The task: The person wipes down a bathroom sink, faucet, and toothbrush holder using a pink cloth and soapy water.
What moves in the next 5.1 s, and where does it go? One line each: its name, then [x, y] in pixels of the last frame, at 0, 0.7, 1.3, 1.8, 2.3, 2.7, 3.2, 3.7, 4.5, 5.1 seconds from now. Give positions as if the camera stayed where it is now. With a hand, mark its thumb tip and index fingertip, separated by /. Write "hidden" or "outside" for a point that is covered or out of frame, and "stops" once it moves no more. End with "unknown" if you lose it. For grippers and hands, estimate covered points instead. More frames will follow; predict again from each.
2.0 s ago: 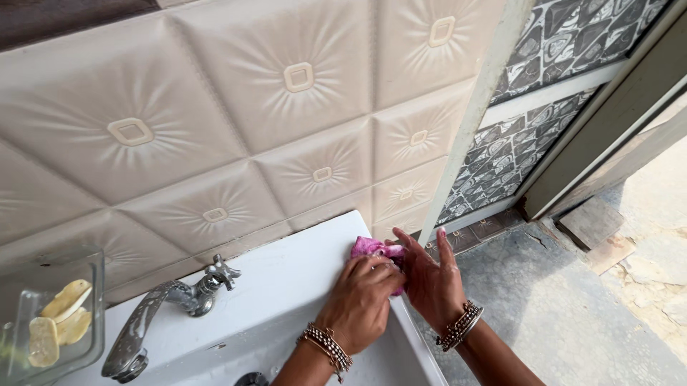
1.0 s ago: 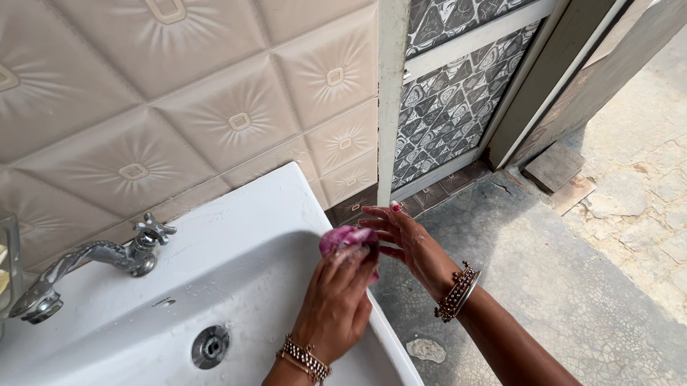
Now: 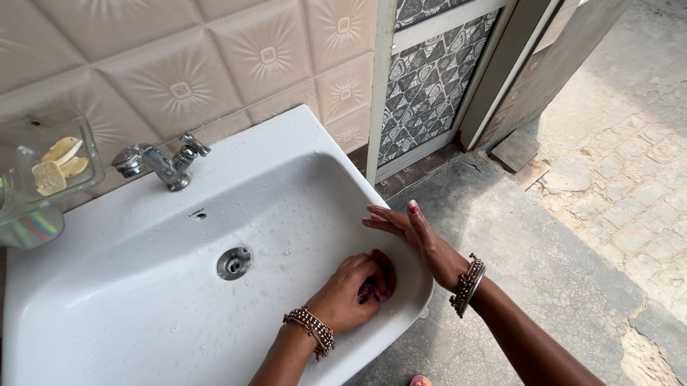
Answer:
pink patterned cloth: [378, 279] [296, 222] [326, 206] [327, 203] [290, 193] [282, 155] [249, 172] [144, 213] [131, 259] [121, 293]
left hand: [375, 297]/[378, 281] [316, 245]/[309, 214] [338, 238]/[334, 207] [336, 238]/[339, 205] [290, 218]/[301, 198] [294, 183]/[294, 148] [257, 185]/[255, 163] [175, 212]/[168, 201] [130, 229]/[118, 209] [94, 252]/[73, 259]
right hand: [412, 209]/[373, 208] [368, 210]/[335, 186] [353, 184]/[304, 152] [335, 181]/[292, 146] [340, 170]/[288, 145] [331, 166]/[290, 141] [326, 163]/[277, 149] [242, 216]/[218, 188] [125, 228]/[142, 210] [123, 252]/[136, 216]

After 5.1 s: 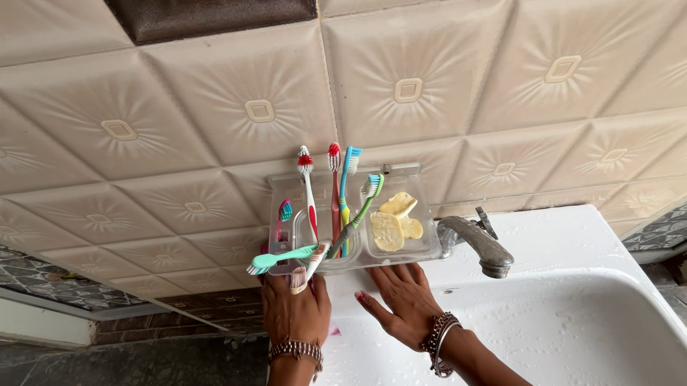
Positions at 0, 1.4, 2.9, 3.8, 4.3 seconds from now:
pink patterned cloth: [334, 331] [433, 273] [383, 286] [301, 363] outside
left hand: [325, 281]/[300, 274] [436, 256]/[424, 257] [372, 283]/[353, 264] [287, 361]/[280, 306] outside
right hand: [358, 298]/[365, 257] [455, 286]/[442, 272] [402, 278]/[399, 252] [388, 322]/[379, 266] outside

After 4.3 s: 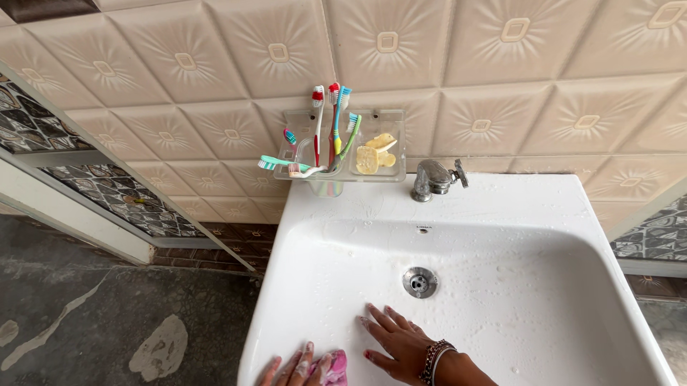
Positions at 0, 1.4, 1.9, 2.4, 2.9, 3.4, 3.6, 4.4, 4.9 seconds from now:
pink patterned cloth: [334, 369] [349, 292] [359, 290] [381, 281] [356, 252] [470, 248] [500, 244] [505, 248] [350, 247]
left hand: [331, 367]/[334, 336] [389, 314]/[346, 297] [365, 289]/[359, 308] [401, 307]/[379, 300] [364, 250]/[349, 251] [489, 249]/[475, 245] [522, 243]/[514, 239] [544, 243]/[523, 239] [369, 251]/[355, 251]
right hand: [366, 352]/[365, 317] [416, 358]/[407, 301] [426, 355]/[425, 298] [420, 360]/[424, 294] [417, 361]/[418, 296] [451, 357]/[436, 305] [480, 355]/[462, 311] [559, 266]/[550, 236] [475, 290]/[461, 260]

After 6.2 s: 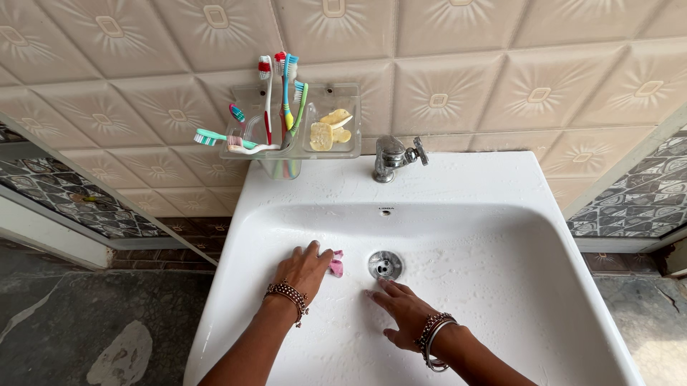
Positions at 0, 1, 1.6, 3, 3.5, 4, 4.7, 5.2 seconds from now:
pink patterned cloth: [334, 264] [280, 295] [280, 308] [310, 312] [437, 307] [377, 255] [384, 208] [368, 203]
left hand: [312, 275]/[326, 254] [295, 273]/[279, 276] [274, 345]/[282, 300] [319, 331]/[305, 287] [449, 325]/[427, 299] [388, 278]/[394, 256] [372, 193]/[367, 184] [354, 212]/[346, 180]
right hand: [389, 337]/[372, 294] [313, 273]/[298, 244] [328, 361]/[301, 342] [450, 340]/[439, 283] [424, 280]/[414, 245] [434, 248]/[418, 236] [415, 184]/[428, 186] [406, 197]/[417, 186]

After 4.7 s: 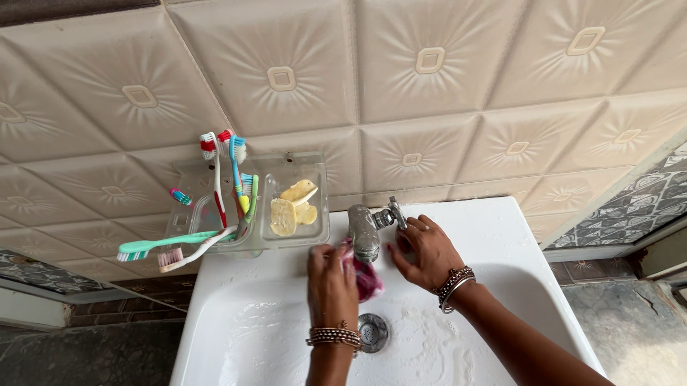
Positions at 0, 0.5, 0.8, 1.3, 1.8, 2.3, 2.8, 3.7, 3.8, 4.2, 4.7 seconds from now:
pink patterned cloth: [362, 276] [344, 273] [304, 281] [270, 280] [315, 285] [429, 269] [429, 253] [432, 243] [404, 218] [451, 243] [424, 278]
left hand: [347, 259]/[342, 248] [328, 285]/[317, 249] [344, 240]/[330, 223] [311, 247]/[305, 247] [358, 256]/[342, 234] [481, 279]/[462, 235] [462, 258]/[446, 221] [469, 239]/[440, 206] [433, 236]/[403, 211] [470, 252]/[439, 217] [484, 246]/[484, 228]
right hand: [394, 249]/[408, 250] [385, 262]/[397, 247] [378, 279]/[395, 257] [379, 280]/[407, 266] [386, 277]/[390, 257] [472, 248]/[458, 226] [481, 266]/[476, 218] [478, 264]/[483, 211] [477, 264]/[482, 213] [485, 257]/[487, 209] [502, 255]/[502, 204]

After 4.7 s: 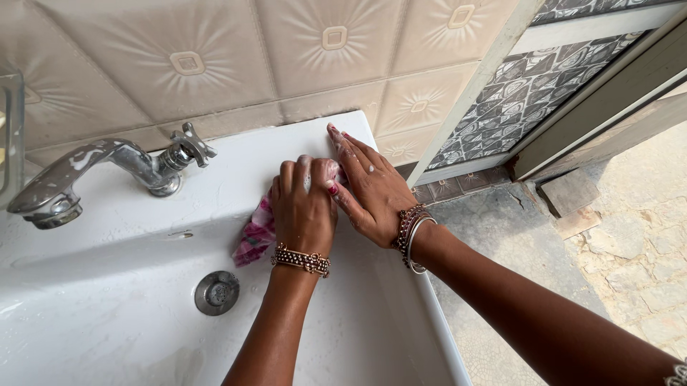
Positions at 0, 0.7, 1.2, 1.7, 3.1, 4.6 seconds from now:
pink patterned cloth: [261, 227] [285, 331] [319, 304] [276, 368] hidden [172, 168]
left hand: [329, 179]/[327, 158] [261, 292]/[277, 278] [328, 287]/[329, 313] [288, 350]/[281, 307] [348, 114]/[340, 113] [135, 229]/[125, 196]
right hand: [330, 186]/[334, 124] [288, 273]/[292, 289] [314, 287]/[297, 287] [345, 327]/[326, 287] [356, 177]/[368, 124] [84, 239]/[99, 210]

